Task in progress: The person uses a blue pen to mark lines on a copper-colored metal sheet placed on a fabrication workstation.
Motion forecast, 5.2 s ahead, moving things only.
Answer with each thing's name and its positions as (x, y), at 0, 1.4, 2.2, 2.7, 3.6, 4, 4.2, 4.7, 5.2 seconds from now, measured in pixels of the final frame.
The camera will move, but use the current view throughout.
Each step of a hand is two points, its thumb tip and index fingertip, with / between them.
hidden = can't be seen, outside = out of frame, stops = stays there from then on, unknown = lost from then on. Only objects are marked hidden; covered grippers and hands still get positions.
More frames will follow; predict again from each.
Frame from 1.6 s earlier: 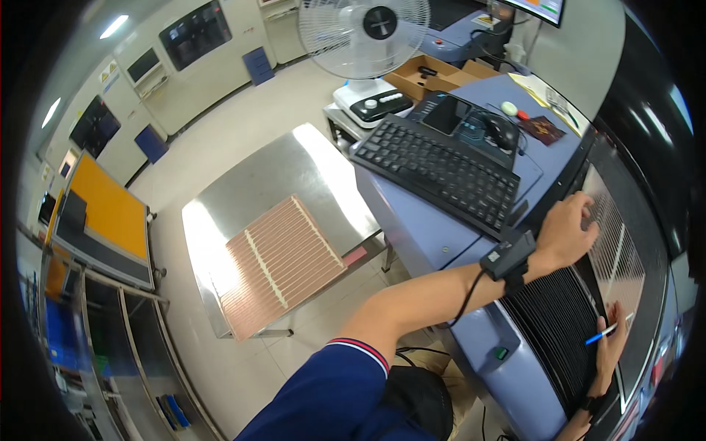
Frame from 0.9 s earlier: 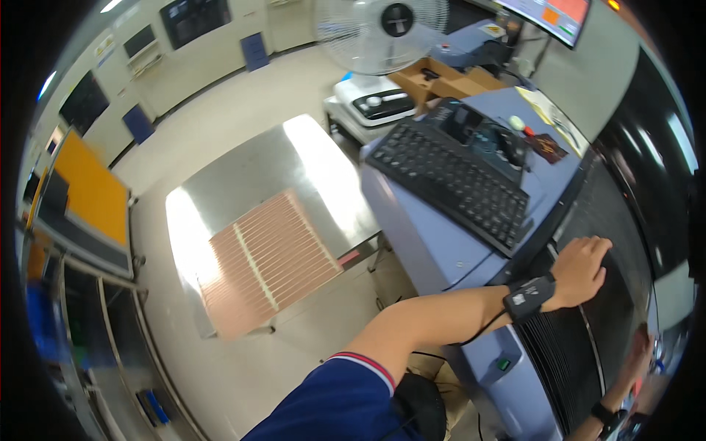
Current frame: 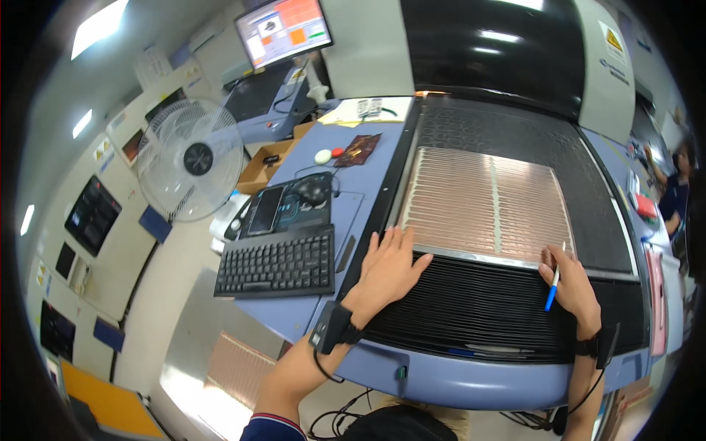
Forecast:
white pen with blue cap: (555, 281) (539, 280) (483, 307) (472, 313) (478, 316) stops
copper sheet with pale stripes: (493, 206) (498, 202) (514, 140) hidden hidden hidden hidden hidden hidden
left hand: (430, 257)/(409, 229) (262, 288)/(248, 273) (455, 272)/(454, 266) (448, 286)/(452, 280) (457, 291)/(459, 284) stops
right hand: (543, 270)/(550, 250) (529, 276)/(539, 264) (469, 289)/(468, 276) (461, 298)/(467, 293) (467, 304)/(470, 295) stops

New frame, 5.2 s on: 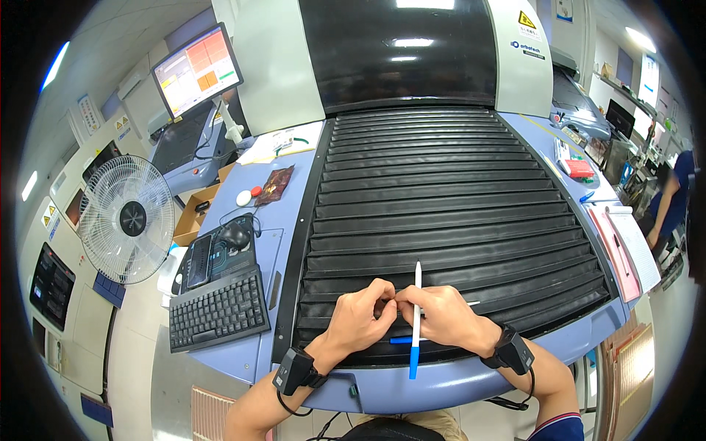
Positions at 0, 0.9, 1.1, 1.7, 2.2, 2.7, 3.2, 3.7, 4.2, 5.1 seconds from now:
white pen with blue cap: (417, 321) (421, 320) (424, 319) (443, 304) (448, 300) (445, 306) (428, 318) (418, 320) (419, 320) (454, 265)
left hand: (391, 302)/(388, 294) (396, 302)/(393, 292) (399, 301)/(396, 291) (407, 294)/(401, 288) (410, 292)/(405, 285) (410, 292)/(406, 285) (402, 301)/(398, 292) (396, 302)/(392, 293) (397, 303)/(392, 294) (339, 257)/(323, 242)
right hand: (402, 308)/(403, 302) (405, 311)/(404, 302) (408, 309)/(404, 301) (421, 287)/(418, 286) (427, 284)/(423, 282) (426, 289)/(421, 286) (409, 306)/(407, 299) (406, 310)/(405, 302) (407, 309)/(406, 303) (442, 249)/(443, 241)

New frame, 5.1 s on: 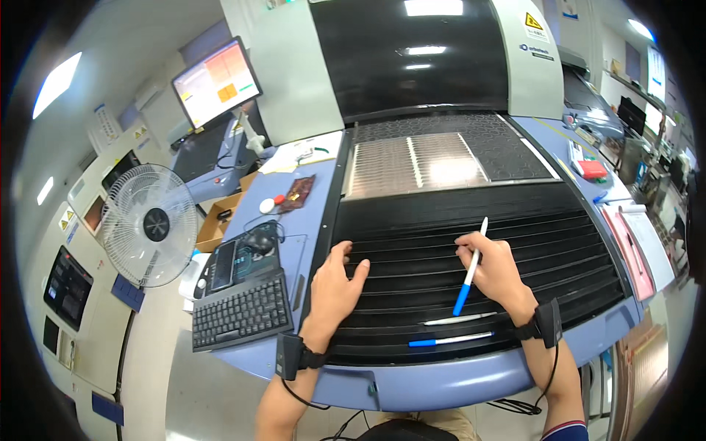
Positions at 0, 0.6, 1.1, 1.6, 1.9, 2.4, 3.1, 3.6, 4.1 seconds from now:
white pen with blue cap: (472, 267) (468, 258) (551, 336) (518, 350) (519, 355) (567, 339) (623, 325) (617, 412) hidden
copper sheet with pale stripes: (415, 162) (434, 208) (362, 306) (361, 309) (362, 307) (184, 319) outside hidden hidden
copper sheet with yellow stripes: (648, 366) (648, 366) (648, 366) (648, 366) (648, 366) hidden hidden (647, 388) hidden
left hand: (364, 260)/(349, 245) (329, 242)/(321, 227) (291, 377)/(280, 354) (285, 377)/(276, 359) (287, 377)/(276, 358) (186, 419)/(183, 398) outside (239, 392)/(231, 384) (261, 331)/(255, 317)
right hand: (461, 252)/(462, 244) (457, 259)/(464, 237) (532, 330)/(508, 327) (480, 348)/(481, 349) (482, 348)/(485, 349) (539, 333)/(536, 334) (619, 325)/(616, 313) (615, 406)/(632, 400) unknown

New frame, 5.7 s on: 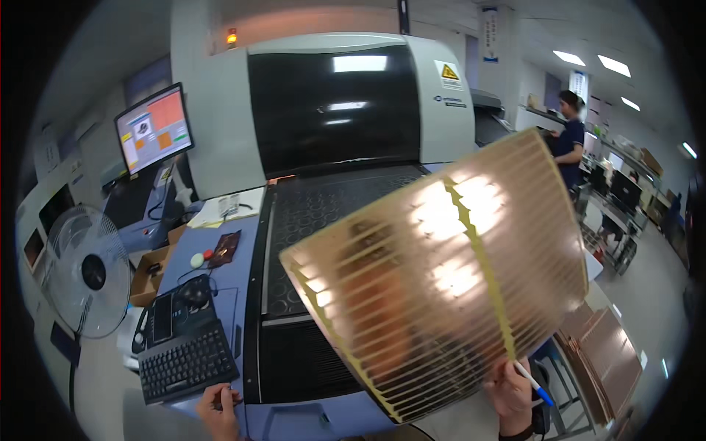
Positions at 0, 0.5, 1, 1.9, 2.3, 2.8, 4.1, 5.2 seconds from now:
white pen with blue cap: (532, 381) (565, 323) (422, 194) (364, 328) (358, 330) (362, 332) (379, 355) (379, 356)
copper sheet with yellow stripes: (469, 259) (464, 218) (357, 243) (340, 267) (345, 263) (350, 261) hidden hidden
left hand: (220, 387)/(224, 387) (230, 388)/(234, 385) (227, 387)/(231, 385) (223, 388)/(227, 386) (189, 391)/(185, 384) (237, 361)/(234, 352) (349, 342)/(347, 338) (351, 342)/(348, 339)
right hand: (507, 365)/(509, 347) (539, 291)/(538, 282) (393, 182)/(392, 170) (349, 326)/(353, 306) (344, 333)/(347, 307) (348, 333)/(350, 310) (360, 347)/(355, 336) (361, 347)/(357, 338)

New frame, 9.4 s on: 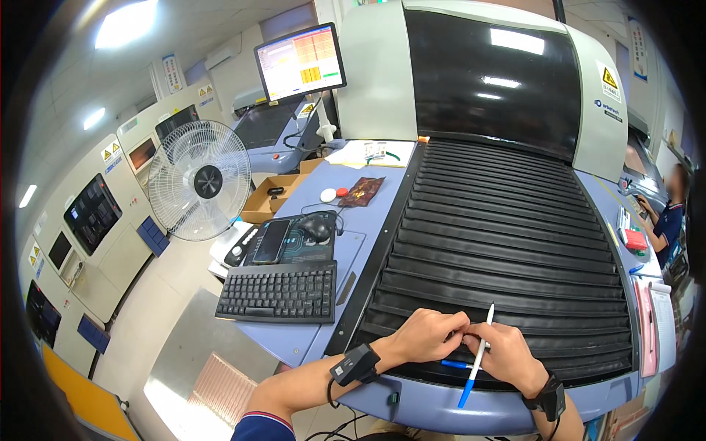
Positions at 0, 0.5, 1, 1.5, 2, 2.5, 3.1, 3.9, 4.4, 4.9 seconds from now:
white pen with blue cap: (479, 356) (478, 356) (480, 357) (480, 357) (479, 358) (500, 339) (547, 297) (539, 305) stops
left hand: (459, 334)/(459, 330) (460, 334)/(460, 330) (459, 335)/(460, 330) (460, 335)/(460, 330) (459, 334)/(460, 329) (448, 292)/(441, 290) (443, 270)/(437, 267) (448, 282)/(445, 278) stops
right hand: (465, 341)/(469, 332) (464, 341)/(469, 332) (465, 340)/(469, 333) (464, 341)/(469, 333) (465, 341)/(469, 332) (488, 318)/(489, 309) (534, 275)/(531, 270) (524, 281)/(522, 278) stops

